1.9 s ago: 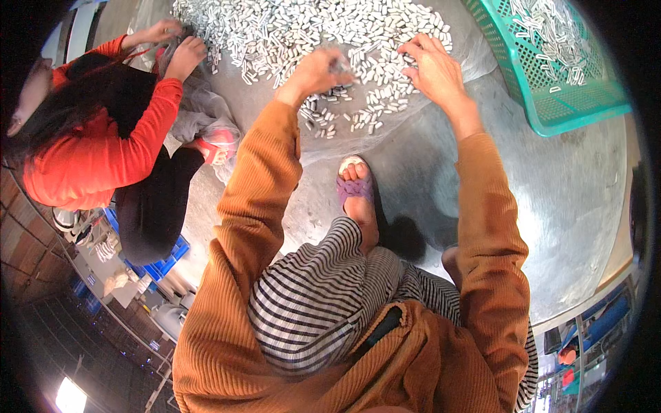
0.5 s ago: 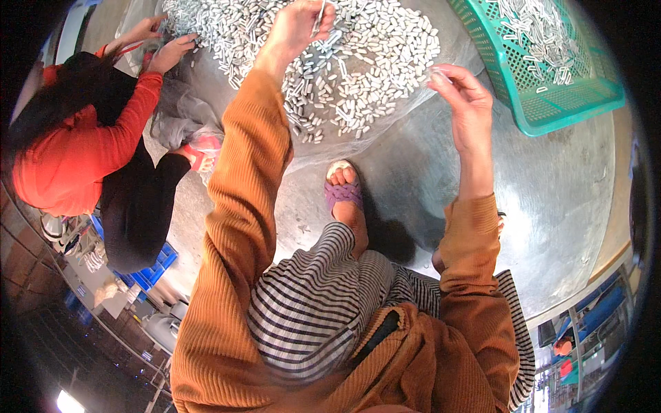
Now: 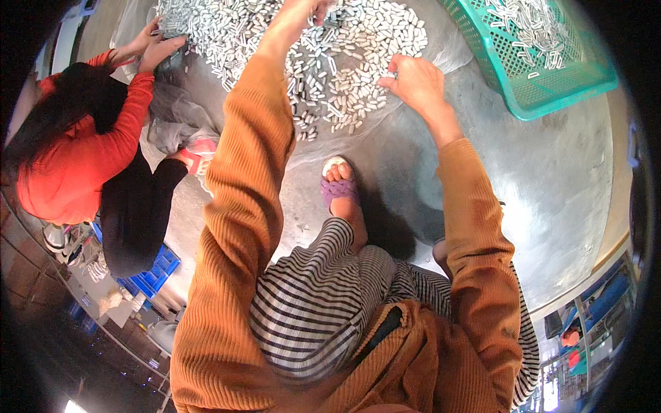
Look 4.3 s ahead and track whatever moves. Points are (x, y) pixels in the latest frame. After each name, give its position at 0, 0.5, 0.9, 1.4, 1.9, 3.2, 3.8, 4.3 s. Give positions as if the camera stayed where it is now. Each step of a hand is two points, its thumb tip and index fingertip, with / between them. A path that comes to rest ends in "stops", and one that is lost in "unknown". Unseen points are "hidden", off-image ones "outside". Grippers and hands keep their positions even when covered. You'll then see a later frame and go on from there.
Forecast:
left hand: outside/(330, 3) (317, 27)/(318, 30) (309, 44)/(292, 46) outside (630, 215)/(632, 192) (623, 194)/(621, 193) (606, 138)/(616, 119) (300, 65)/(293, 40)
right hand: (383, 80)/(396, 71) (433, 73)/(422, 66) (328, 63)/(335, 63) (343, 58)/(345, 52) (333, 70)/(337, 70) outside outside (504, 58)/(511, 41)

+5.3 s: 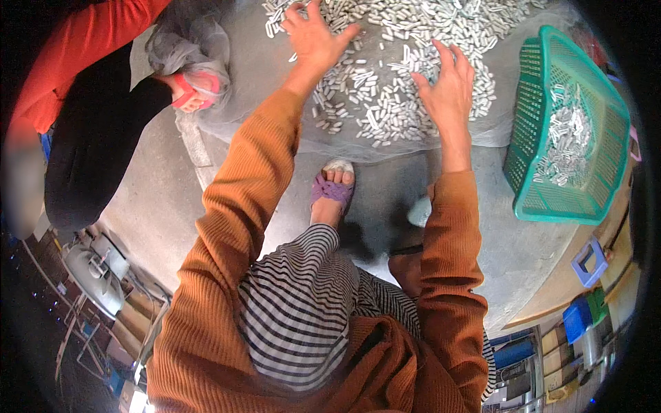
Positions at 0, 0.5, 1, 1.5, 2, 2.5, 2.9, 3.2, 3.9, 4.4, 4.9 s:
bunch of silver metal links: hidden hidden hidden hidden (414, 67) (423, 68) (401, 23) (410, 50) (424, 107) (403, 84) (380, 41)
bunch of silver metal links: hidden hidden hidden hidden hidden (463, 125) (468, 139) (475, 158) (468, 131) (457, 141) (528, 174)
left hand: (343, 20)/outside (395, 108)/(400, 98) (425, 49)/(441, 26) (399, 37)/(422, 29) (423, 81)/(418, 68) (429, 78)/(426, 66) (421, 12)/(422, 15) (409, 20)/(410, 13) (420, 114)/(424, 102) (413, 101)/(406, 86) (399, 35)/(404, 34)
right hand: (418, 73)/(437, 42) (471, 69)/(478, 59) (443, 44)/(447, 32) (488, 115)/(485, 108) (448, 122)/(453, 119) (453, 119)/(456, 116) (454, 139)/(455, 133) (471, 161)/(476, 159) (470, 102)/(458, 121) (444, 136)/(451, 132) (514, 156)/(511, 153)

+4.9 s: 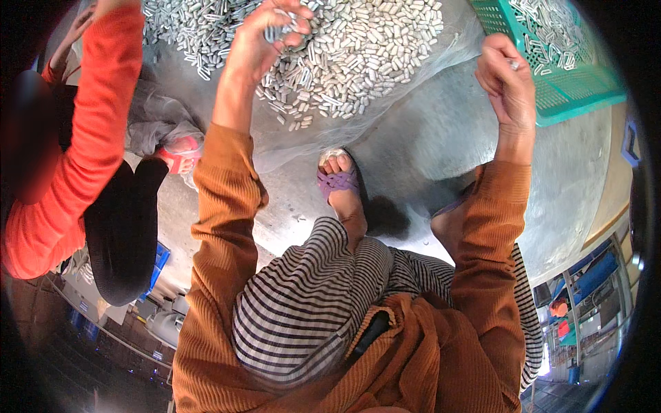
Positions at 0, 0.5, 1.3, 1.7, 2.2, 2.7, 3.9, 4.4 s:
bunch of silver metal links: (277, 31) (251, 10) (236, 63) outside hidden hidden hidden hidden
bunch of silver metal links: (513, 65) (441, 32) (366, 39) hidden hidden hidden hidden hidden
left hand: (286, 15)/(295, 9) outside (256, 63)/(256, 67) outside (582, 212)/(625, 183) (566, 331)/(598, 355) (265, 23)/(259, 13) (246, 33)/(254, 36)
right hand: (483, 53)/(480, 52) (428, 32)/(440, 31) (347, 45)/(351, 35) (331, 71)/(333, 67) (515, 28)/(548, 2) unknown

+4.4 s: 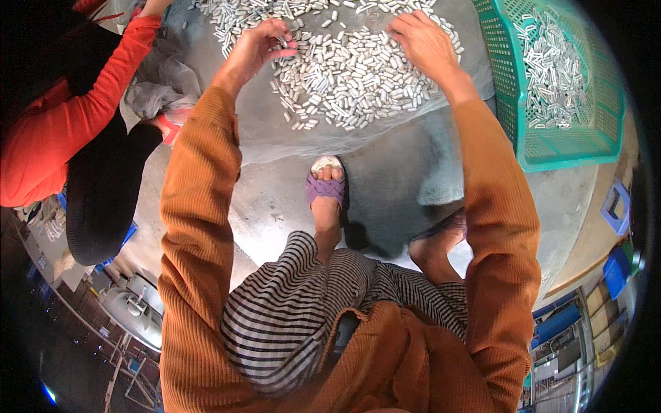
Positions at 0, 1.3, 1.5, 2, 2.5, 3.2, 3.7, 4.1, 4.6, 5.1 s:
sheer grey mesh net: (305, 57) (303, 54) (296, 59) (285, 34) (285, 34) (308, 36) (297, 41) (300, 42) (295, 42) (294, 43)
bunch of silver metal links: (281, 42) (414, 127) (410, 147) (365, 9) (329, 5) hidden hidden hidden hidden hidden
left hand: (289, 22)/(294, 28) (425, 132)/(423, 121) (409, 148)/(411, 136) (364, 9)/(361, 4) (351, 2)/outside (417, 98)/(416, 100) (410, 96)/(398, 83) (402, 84)/(391, 85) (399, 82)/(391, 84) (400, 76)/(392, 79)
right hand: (394, 37)/(389, 30) (409, 110)/(411, 95) (438, 108)/(442, 100) (400, 48)/(402, 37) (453, 87)/(460, 82) (435, 107)/(426, 106) (425, 119)/(431, 127) (391, 92)/(396, 88) (363, 58)/(371, 59) (365, 46)/(370, 47)

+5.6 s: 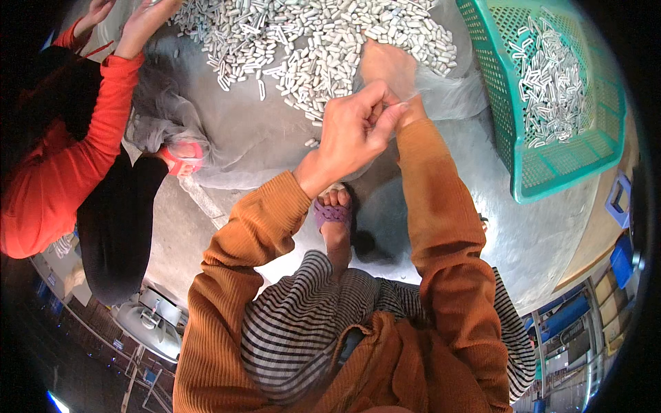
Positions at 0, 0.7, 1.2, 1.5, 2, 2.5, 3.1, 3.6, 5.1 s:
sheer grey mesh net: (289, 67) (301, 74) (292, 77) (289, 82) (269, 103) (301, 117) stops
bunch of silver metal links: hidden (355, 130) (335, 140) hidden hidden hidden hidden hidden hidden
bunch of silver metal links: hidden hidden hidden hidden hidden (396, 82) (396, 92) (396, 101) (386, 82)
left hand: (402, 105)/(391, 109) (362, 147)/(351, 121) (276, 171)/(286, 159) (278, 187)/(281, 173) (350, 44)/(342, 22) (336, 99)/(331, 91) (281, 78)/(281, 78) (254, 74)/(250, 80) (293, 54)/(290, 45)
right hand: (369, 56)/(371, 57) (400, 125)/(404, 120) (409, 79)/(413, 76) (423, 113)/(429, 110) (462, 113)/(465, 108) (397, 85)/(390, 78) (337, 92)/(344, 83) (382, 84)/(375, 80) (373, 83)/(364, 71)

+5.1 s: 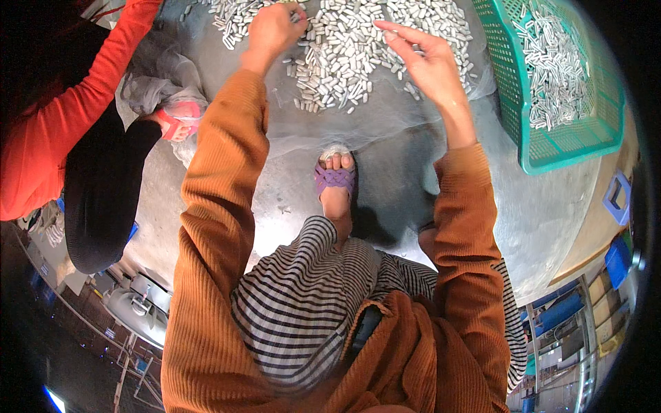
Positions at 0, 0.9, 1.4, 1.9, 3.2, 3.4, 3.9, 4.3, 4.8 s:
bunch of silver metal links: (398, 41) (411, 61) (407, 57) (400, 53) (580, 72) hidden hidden hidden hidden
left hand: (303, 19)/(300, 10) (318, 61)/(315, 58) (331, 65)/(323, 50) unknown
right hand: (386, 41)/(376, 31) (400, 41)/(384, 37) (350, 80)/(362, 75) (407, 18)/(374, 24) (608, 91)/(578, 39) (572, 64)/(578, 56) (365, 95)/(366, 91) (342, 56)/(344, 52) (334, 70)/(342, 54)

